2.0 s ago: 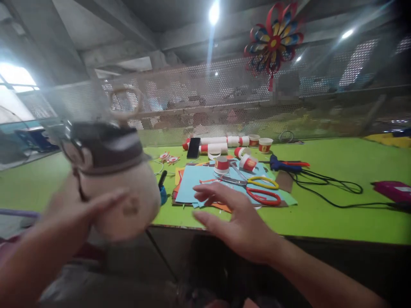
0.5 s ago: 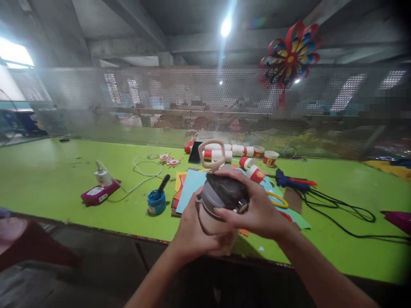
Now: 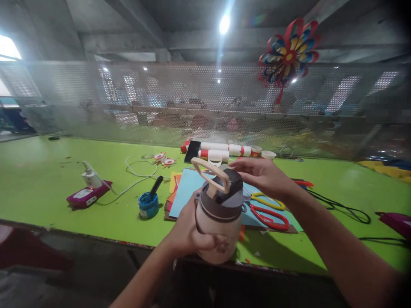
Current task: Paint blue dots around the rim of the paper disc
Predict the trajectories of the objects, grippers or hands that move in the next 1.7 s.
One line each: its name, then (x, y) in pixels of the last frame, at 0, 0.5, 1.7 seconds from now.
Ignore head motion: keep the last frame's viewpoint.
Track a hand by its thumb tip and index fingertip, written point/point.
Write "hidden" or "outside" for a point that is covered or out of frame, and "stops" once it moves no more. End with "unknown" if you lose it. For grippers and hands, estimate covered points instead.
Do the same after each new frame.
cream insulated bottle: (217, 236) (212, 238) (182, 291)
dark gray bottle lid with beige handle and straw: (222, 190) (215, 191) (263, 160)
left hand: (223, 240)/(214, 193) (238, 237)/(221, 204) outside/(171, 235)
right hand: (234, 174)/(228, 170) (196, 205)/(208, 169) (293, 179)/(243, 128)

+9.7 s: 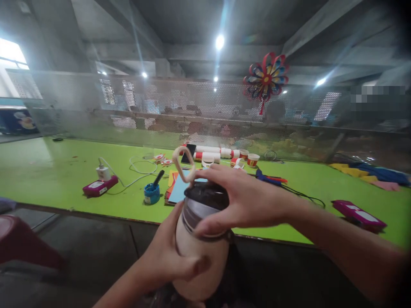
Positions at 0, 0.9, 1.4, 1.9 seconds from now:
cream insulated bottle: (201, 257) (209, 255) (218, 280) (225, 273)
dark gray bottle lid with beige handle and straw: (206, 205) (213, 207) (224, 231) (224, 219)
left hand: (210, 262)/(201, 207) (217, 257)/(211, 214) outside/(231, 233) (236, 286)/(225, 223)
right hand: (197, 238)/(187, 188) (201, 236)/(211, 186) (252, 292)/(205, 190) (240, 249)/(225, 197)

